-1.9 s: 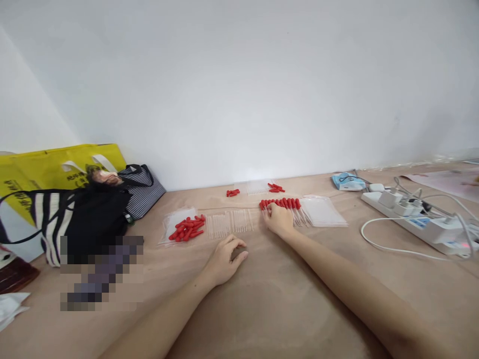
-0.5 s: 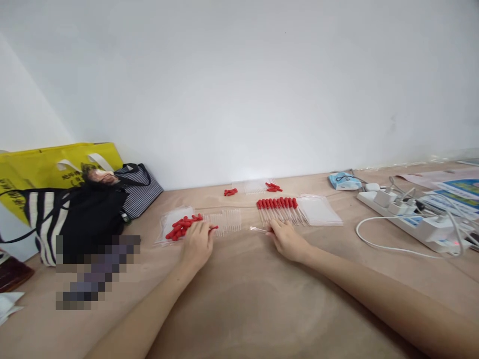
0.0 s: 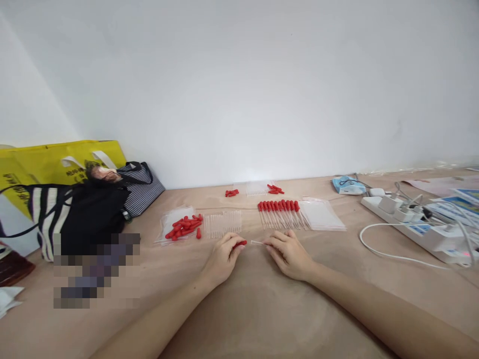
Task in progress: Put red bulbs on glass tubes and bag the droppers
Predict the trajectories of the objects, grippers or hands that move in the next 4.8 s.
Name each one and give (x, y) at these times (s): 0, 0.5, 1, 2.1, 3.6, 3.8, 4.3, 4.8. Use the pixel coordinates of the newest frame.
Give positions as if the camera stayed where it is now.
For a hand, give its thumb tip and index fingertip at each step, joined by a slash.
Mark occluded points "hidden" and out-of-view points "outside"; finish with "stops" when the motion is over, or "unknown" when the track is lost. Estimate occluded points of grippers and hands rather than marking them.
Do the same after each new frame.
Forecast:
red rubber bulb: (242, 243) (242, 250) (244, 258) (242, 253) hidden hidden hidden hidden
clear glass tube: (259, 242) (258, 250) (258, 256) (256, 253) hidden hidden hidden hidden
red rubber bulb: (198, 234) (198, 234) (198, 234) (198, 234) (198, 234) (202, 235) (213, 237) (224, 238)
left hand: (243, 245)/(248, 247) (248, 251)/(249, 253) (250, 258)/(251, 262) (245, 256)/(248, 253) (236, 247)/(238, 248) (210, 232)/(206, 234) (196, 230)/(196, 229) (225, 240)/(229, 240)
right hand: (270, 248)/(262, 247) (266, 255)/(260, 255) (268, 255)/(266, 261) (264, 256)/(259, 255) (269, 227)/(268, 230) (253, 235)/(254, 240) (240, 218)/(244, 221) (241, 216)/(245, 222)

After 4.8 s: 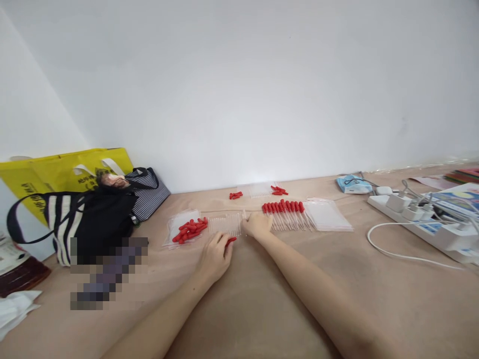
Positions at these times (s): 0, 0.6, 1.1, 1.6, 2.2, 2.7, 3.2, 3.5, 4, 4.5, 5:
red rubber bulb: (231, 240) (251, 248) (248, 248) (249, 258) (250, 259) (253, 242) (260, 207) stops
clear glass tube: (244, 215) (262, 245) (261, 249) (263, 255) (262, 257) (265, 245) hidden hidden hidden (263, 220) (263, 220)
pile of red rubber bulbs: (190, 230) (190, 230) (190, 230) (190, 230) (190, 230) (190, 230) (190, 230) (190, 230) (197, 227) (200, 225) (218, 229)
bunch of clear glass tubes: (225, 225) (225, 225) (225, 225) (225, 225) (225, 225) (225, 225) (225, 225) (225, 225) (225, 225) (225, 221) (237, 226)
left hand: (231, 242)/(235, 242) (254, 251)/(257, 249) (253, 249)/(254, 251) (258, 258)/(256, 263) (259, 260)/(257, 264) (247, 245)/(244, 237) (249, 254)/(248, 257) (249, 254)/(248, 257) (195, 219)/(196, 217) (207, 225)/(207, 219) (226, 231)/(225, 224)
right hand: (246, 218)/(250, 223) (276, 250)/(266, 249) (271, 256)/(263, 253) (275, 255)/(269, 259) (267, 256)/(263, 261) (273, 246)/(271, 249) (260, 216)/(260, 211) (263, 216)/(263, 214) (241, 227)/(241, 224) (210, 242)/(213, 225) (234, 241)/(231, 228)

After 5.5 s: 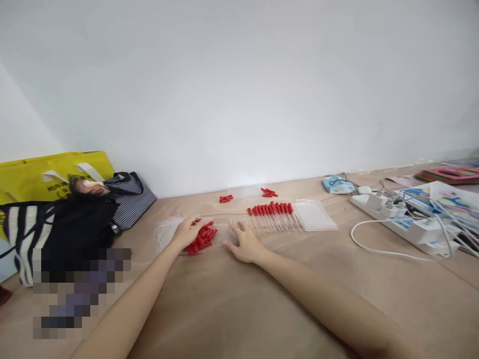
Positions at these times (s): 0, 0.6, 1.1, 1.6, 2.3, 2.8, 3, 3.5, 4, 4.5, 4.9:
red rubber bulb: hidden hidden (233, 256) (234, 258) (238, 258) (241, 267) (242, 269) (241, 265) (258, 213) (253, 214) hidden
clear glass tube: hidden hidden (260, 231) (254, 251) (251, 258) (254, 264) (252, 267) (250, 265) (263, 221) hidden hidden
left hand: (206, 221)/(206, 222) (217, 223)/(218, 221) (236, 259)/(236, 259) (237, 259)/(239, 259) (244, 259)/(246, 263) (248, 268)/(248, 274) (248, 269)/(248, 276) (245, 266)/(247, 267) (236, 262)/(237, 260) (234, 260)/(235, 260) (206, 239)/(205, 238)
right hand: (226, 242)/(230, 225) (251, 235)/(253, 235) (264, 233)/(263, 236) (266, 254)/(258, 254) (261, 262)/(255, 263) (264, 262)/(259, 268) (260, 265)/(257, 269) (258, 267)/(255, 267) (264, 221)/(262, 217) (253, 222)/(254, 222) (250, 227)/(252, 231)

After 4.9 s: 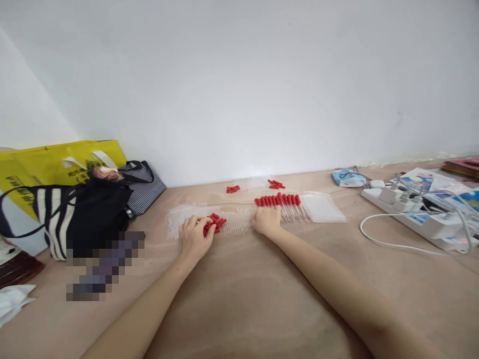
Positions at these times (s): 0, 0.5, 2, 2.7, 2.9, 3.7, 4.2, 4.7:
red rubber bulb: hidden hidden (248, 243) (249, 253) (249, 252) (250, 250) (287, 207) (286, 201)
clear glass tube: hidden hidden (261, 243) (259, 252) (260, 251) (260, 250) (291, 213) hidden
left hand: (214, 225)/(213, 224) (226, 220)/(224, 221) (250, 246)/(254, 247) (252, 253)/(254, 257) (253, 254)/(255, 258) (255, 253)/(256, 256) (247, 250)/(251, 240) (233, 237)/(233, 233)
right hand: (256, 216)/(258, 220) (261, 219)/(266, 221) (269, 244)/(270, 247) (269, 251)/(269, 256) (269, 251)/(267, 256) (264, 253)/(263, 253) (288, 213)/(287, 212) (283, 205)/(286, 206)

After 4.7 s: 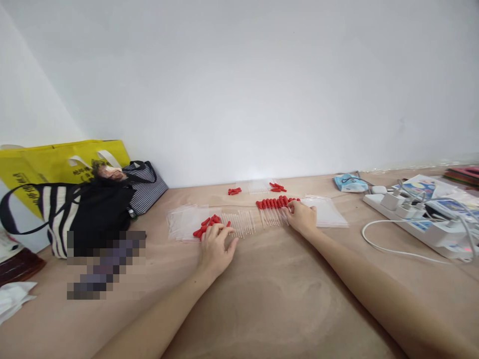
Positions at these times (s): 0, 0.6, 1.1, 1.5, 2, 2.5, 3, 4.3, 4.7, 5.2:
red rubber bulb: (228, 224) (228, 225) (250, 249) (249, 248) (251, 244) (248, 246) (250, 255) (270, 207) (258, 206) (256, 205)
clear glass tube: hidden hidden (267, 238) (265, 246) (263, 241) (260, 247) (262, 253) (274, 214) (261, 213) hidden
left hand: (234, 239)/(234, 235) (230, 227)/(225, 228) (248, 249)/(245, 249) (253, 252)/(254, 247) (250, 246)/(255, 244) (252, 247)/(255, 251) (258, 255)/(257, 260) (241, 240)/(237, 234) (244, 245)/(243, 242) (233, 237)/(231, 236)
right hand: (285, 208)/(287, 209) (255, 219)/(258, 222) (275, 239)/(277, 241) (271, 250)/(275, 246) (270, 243)/(274, 247) (267, 250)/(269, 256) (269, 252)/(270, 258) (276, 218)/(273, 220) (265, 215)/(265, 210) (253, 219)/(257, 221)

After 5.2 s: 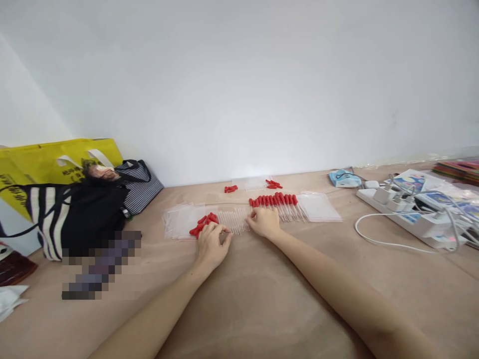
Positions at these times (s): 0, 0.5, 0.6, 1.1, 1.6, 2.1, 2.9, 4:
red rubber bulb: hidden (207, 230) (207, 230) (239, 243) (245, 254) (247, 245) (246, 253) (252, 203)
clear glass tube: hidden hidden (247, 214) (267, 238) (269, 251) (260, 244) (259, 252) (257, 211)
left hand: (229, 234)/(228, 234) (213, 228)/(207, 228) (213, 228)/(207, 229) (232, 245)/(233, 243) (251, 256)/(252, 252) (249, 248)/(252, 246) (252, 254)/(252, 257) (236, 244)/(233, 236)
right hand: (249, 216)/(253, 218) (251, 220)/(254, 224) (253, 219)/(255, 224) (279, 236)/(280, 238) (276, 251)/(280, 247) (268, 245)/(270, 247) (265, 252)/(268, 257) (259, 212)/(259, 208)

